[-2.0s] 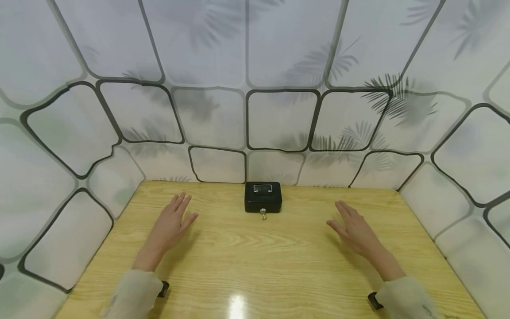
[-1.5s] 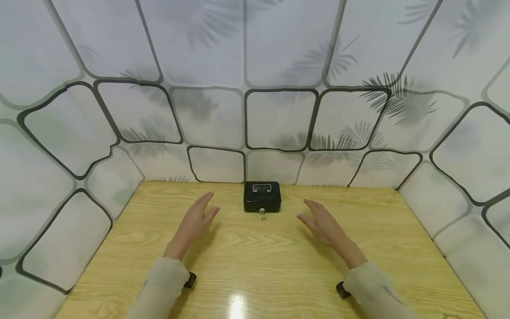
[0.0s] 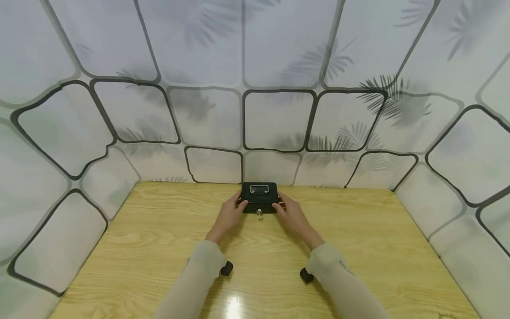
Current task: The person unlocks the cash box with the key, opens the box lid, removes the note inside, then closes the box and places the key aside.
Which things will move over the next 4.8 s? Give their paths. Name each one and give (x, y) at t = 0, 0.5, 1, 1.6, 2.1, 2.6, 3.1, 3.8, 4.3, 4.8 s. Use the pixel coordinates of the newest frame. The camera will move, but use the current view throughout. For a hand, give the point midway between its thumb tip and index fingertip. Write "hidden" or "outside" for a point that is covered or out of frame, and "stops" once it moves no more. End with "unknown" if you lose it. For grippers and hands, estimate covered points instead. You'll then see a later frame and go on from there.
black cash box: (260, 198) (259, 201) (260, 207) (262, 217) (263, 225) (264, 230) stops
small silver keys: (260, 214) (259, 218) (260, 226) (262, 237) (263, 246) (264, 252) stops
left hand: (244, 194) (244, 197) (245, 204) (246, 215) (247, 223) (248, 228) stops
right hand: (275, 198) (275, 201) (277, 209) (278, 219) (280, 228) (282, 234) (282, 238) (272, 258) (261, 262) (261, 263)

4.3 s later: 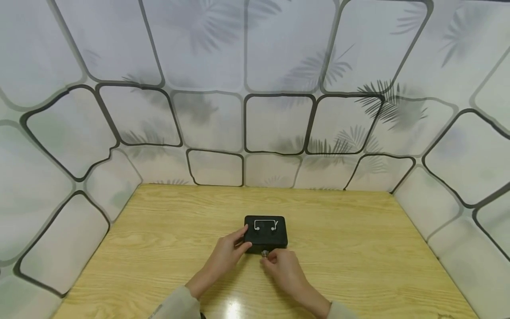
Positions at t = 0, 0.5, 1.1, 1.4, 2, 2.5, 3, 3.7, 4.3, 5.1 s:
right hand: (262, 263) (262, 264) (263, 267) (262, 267) (259, 263) (261, 261) (261, 262) (277, 258) (287, 240) (283, 239)

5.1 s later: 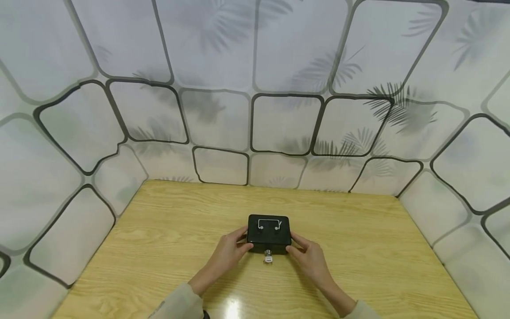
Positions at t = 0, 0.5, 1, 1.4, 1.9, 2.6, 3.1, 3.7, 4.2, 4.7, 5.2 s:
black cash box: (269, 234) (269, 234) (268, 233) (268, 233) (268, 234) (268, 230) (268, 226) stops
left hand: (252, 235) (251, 233) (252, 228) (252, 222) (252, 218) (252, 207) (252, 200) stops
right hand: (287, 239) (287, 238) (289, 231) (289, 225) (289, 223) (290, 211) (290, 205) stops

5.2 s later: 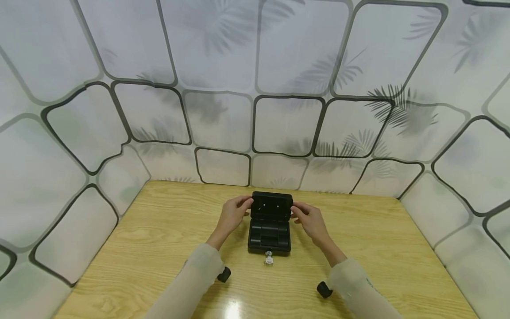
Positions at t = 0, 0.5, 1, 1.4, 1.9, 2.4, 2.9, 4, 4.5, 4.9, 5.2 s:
black plastic coin tray: (269, 235) (269, 235) (269, 235) (269, 235) (269, 235) (269, 235) (270, 235) (270, 235) (271, 233) (287, 229) (297, 227)
right hand: (291, 205) (294, 209) (289, 221) (285, 231) (282, 234) (282, 236) (284, 235) (284, 236) (285, 233) (300, 231) (310, 230)

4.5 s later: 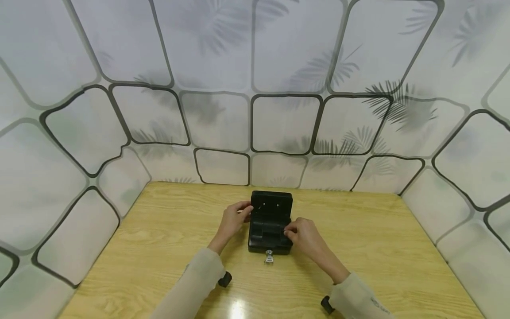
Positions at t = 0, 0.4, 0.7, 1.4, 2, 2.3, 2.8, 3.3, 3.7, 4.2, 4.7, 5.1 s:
black plastic coin tray: (270, 232) (287, 228) (296, 225) (329, 217) (337, 214) (336, 216) (332, 214) (328, 212) (326, 211) stops
right hand: (285, 232) (300, 229) (310, 228) (341, 220) (349, 216) (348, 217) (343, 214) (340, 212) (339, 211) (340, 207) (333, 202) (320, 206)

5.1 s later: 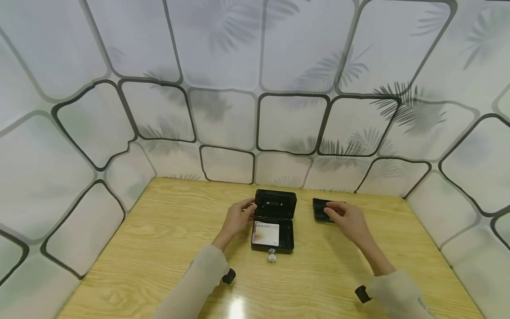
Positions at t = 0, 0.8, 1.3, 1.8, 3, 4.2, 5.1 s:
black cash box: (274, 221) (274, 220) (274, 221) (274, 220) (275, 217) (264, 218) (274, 220)
white paper note: (265, 233) (265, 233) (265, 233) (265, 233) (264, 232) (281, 218) (319, 218)
right hand: (324, 207) (290, 224) (281, 232) (277, 240) (275, 239) (291, 222) (327, 223)

